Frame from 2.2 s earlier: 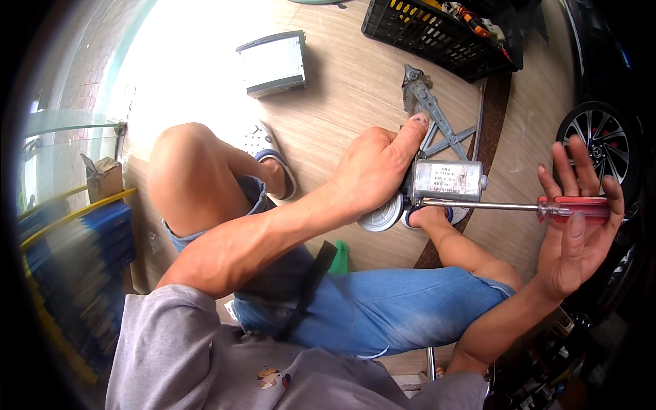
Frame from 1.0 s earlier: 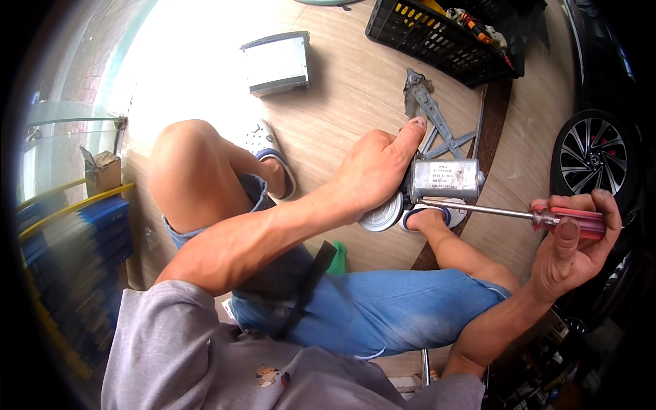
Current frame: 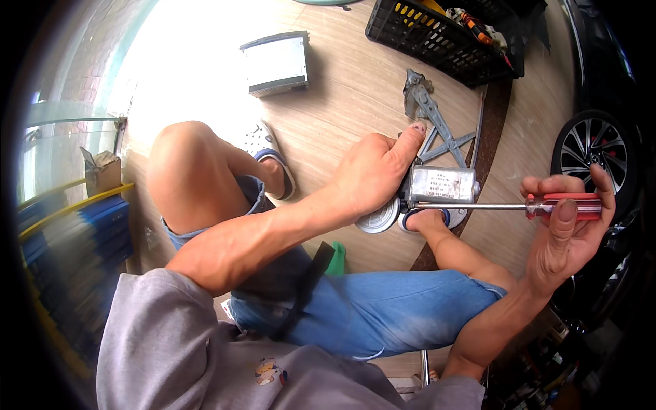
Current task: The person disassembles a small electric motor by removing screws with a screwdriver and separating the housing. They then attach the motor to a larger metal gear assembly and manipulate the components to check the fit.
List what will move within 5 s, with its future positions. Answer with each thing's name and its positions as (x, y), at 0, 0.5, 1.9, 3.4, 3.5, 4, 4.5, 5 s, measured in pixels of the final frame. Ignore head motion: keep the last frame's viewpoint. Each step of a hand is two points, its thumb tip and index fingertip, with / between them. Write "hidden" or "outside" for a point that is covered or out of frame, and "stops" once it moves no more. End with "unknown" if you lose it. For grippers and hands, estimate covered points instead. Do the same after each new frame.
small electric motor with black gearbox: (413, 188) (416, 192) (415, 180) (434, 169) (437, 173) (440, 169) (482, 144) (475, 144)
red-handled screwdriver: (515, 207) (516, 219) (514, 206) (504, 247) (509, 233) (498, 218) (516, 242) hidden
left hand: (418, 124)/(397, 180) (421, 129)/(401, 186) (413, 109)/(398, 170) (445, 104)/(414, 148) (448, 108)/(419, 151) (436, 96)/(422, 143) (423, 78)/(463, 123) (422, 66)/(482, 106)
right hand: (566, 205)/(593, 165) (575, 218)/(601, 174) (563, 224)/(589, 174) (521, 195)/(521, 165) (496, 188)/(504, 154) (461, 195)/(470, 165) (482, 192)/(522, 177) (467, 208)/(499, 206)

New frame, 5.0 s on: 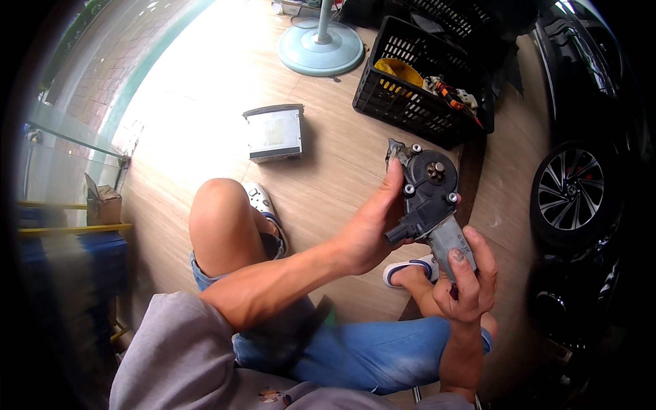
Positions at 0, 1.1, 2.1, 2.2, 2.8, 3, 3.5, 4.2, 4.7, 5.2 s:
small electric motor with black gearbox: (434, 207) (424, 236) (421, 238) (421, 239) (422, 245) (422, 245) (425, 245) (422, 244) (420, 256) (420, 255)
red-handled screwdriver: hidden (460, 265) (461, 262) (461, 263) (473, 266) (473, 265) (470, 269) (480, 263) (482, 269) (481, 272)
left hand: (391, 154)/(441, 175) (411, 201)/(441, 221) (413, 205)/(441, 222) (413, 205)/(441, 223) (418, 202)/(443, 227) (420, 203)/(444, 227) (421, 210)/(445, 232) (404, 188)/(446, 226) (395, 175)/(447, 235) (394, 170)/(447, 234)
right hand: (432, 256)/(454, 251) (432, 231)/(447, 217) (433, 228)/(453, 224) (433, 229)/(452, 225) (438, 235)/(468, 231) (439, 236)/(466, 232) (438, 236)/(459, 235) (449, 235)/(468, 223) (443, 247)/(458, 229) (447, 243)/(458, 232)

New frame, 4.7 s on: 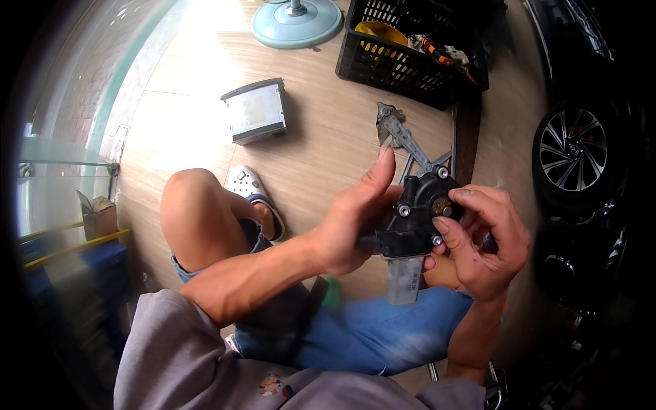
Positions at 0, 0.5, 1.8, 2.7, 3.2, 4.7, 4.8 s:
small electric motor with black gearbox: (416, 231) (416, 229) (355, 159) (346, 146) (343, 140) (279, 85) (287, 102)
red-handled screwdriver: (489, 243) (488, 245) (380, 244) hidden hidden (326, 212) (326, 212)
metal window regulator gear assembly: (412, 149) (412, 149) (412, 149) (412, 149) (412, 149) (409, 156) (417, 161)
left hand: (377, 138)/(446, 203) (374, 132)/(447, 202) (323, 101)/(367, 134) (339, 158)/(352, 134) (333, 121)/(352, 122) (236, 80)/(287, 74) (258, 94)/(291, 92)
right hand: (442, 219)/(458, 197) (446, 214)/(459, 200) (345, 217)/(352, 194) (323, 211)/(341, 205) (315, 210)/(328, 188) (390, 157)/(408, 137) (404, 161)/(420, 140)

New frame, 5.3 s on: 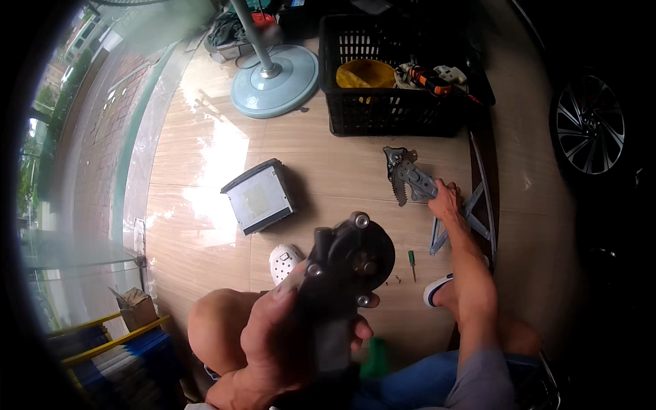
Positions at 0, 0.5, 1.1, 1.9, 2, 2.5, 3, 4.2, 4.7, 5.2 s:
small electric motor with black gearbox: (338, 292) (361, 339) (369, 299) (371, 293) (373, 294) (371, 299) (370, 297) (355, 311) (358, 299) (362, 289)
metal window regulator gear assembly: (439, 195) (562, 206) (543, 275) (514, 273) (514, 272) (515, 272) (516, 276) (498, 270) stops
left hand: (276, 272)/(346, 263) (236, 291)/(391, 282) (290, 223)/(408, 246) (319, 220)/(412, 230) (313, 218)/(410, 228) (318, 224)/(409, 250) (321, 226)/(408, 255) (318, 238)/(405, 265) (331, 229)/(401, 254) (337, 222)/(392, 250)
right hand: (433, 200)/(438, 182) (558, 208)/(570, 184) (540, 279)/(563, 255) (524, 281)/(535, 247) (524, 281)/(534, 247) (524, 285)/(535, 250) (522, 288)/(537, 253) (497, 286)/(513, 248) stops

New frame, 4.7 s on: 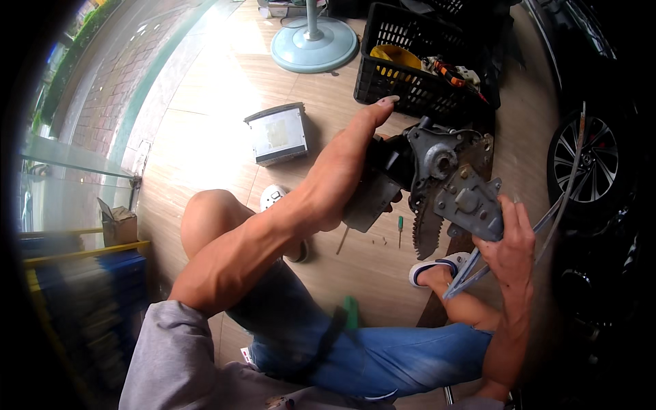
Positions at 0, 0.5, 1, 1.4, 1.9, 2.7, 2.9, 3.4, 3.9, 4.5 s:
metal window regulator gear assembly: (486, 214) (483, 214) (484, 215) (486, 217) (483, 215) (472, 219) (469, 220) (465, 224) (471, 223) (485, 229)
left hand: (385, 100)/(419, 151) (386, 102)/(410, 155) (395, 117)/(406, 168) (418, 136)/(416, 170) (415, 134)/(409, 169) (409, 131)/(404, 174) (405, 126)/(402, 169) (401, 120)/(401, 161) (432, 172)/(402, 190) (431, 209)/(427, 187)
right hand: (483, 233)/(498, 196) (485, 233)/(498, 197) (487, 234)/(499, 198) (490, 233)/(502, 199) (488, 230)/(499, 199) (471, 234)/(486, 207) (467, 236)/(483, 210) (460, 240)/(476, 215) (468, 235)/(484, 210) (479, 243)/(497, 217)

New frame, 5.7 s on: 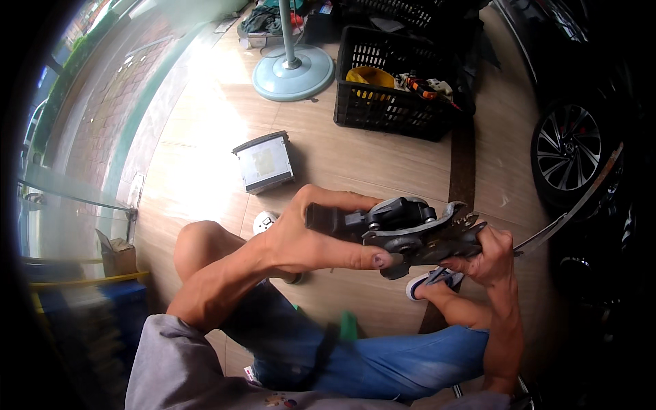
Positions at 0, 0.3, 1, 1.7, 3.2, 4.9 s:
small electric motor with black gearbox: (359, 223) (362, 199) (358, 178) (354, 163) (366, 172) (352, 180)
metal window regulator gear assembly: (466, 244) (467, 235) (457, 223) (444, 212) (463, 223) (451, 231)
left hand: (393, 259)/(392, 214) (395, 221)/(391, 199) (379, 182)/(380, 172) (391, 168)/(387, 157) (400, 188)/(394, 177) (387, 186)/(380, 182)
right hand: (436, 262)/(471, 239) (436, 253)/(466, 230) (430, 234)/(450, 208) (419, 220)/(435, 195) (437, 235)/(460, 221) (429, 242)/(444, 224)

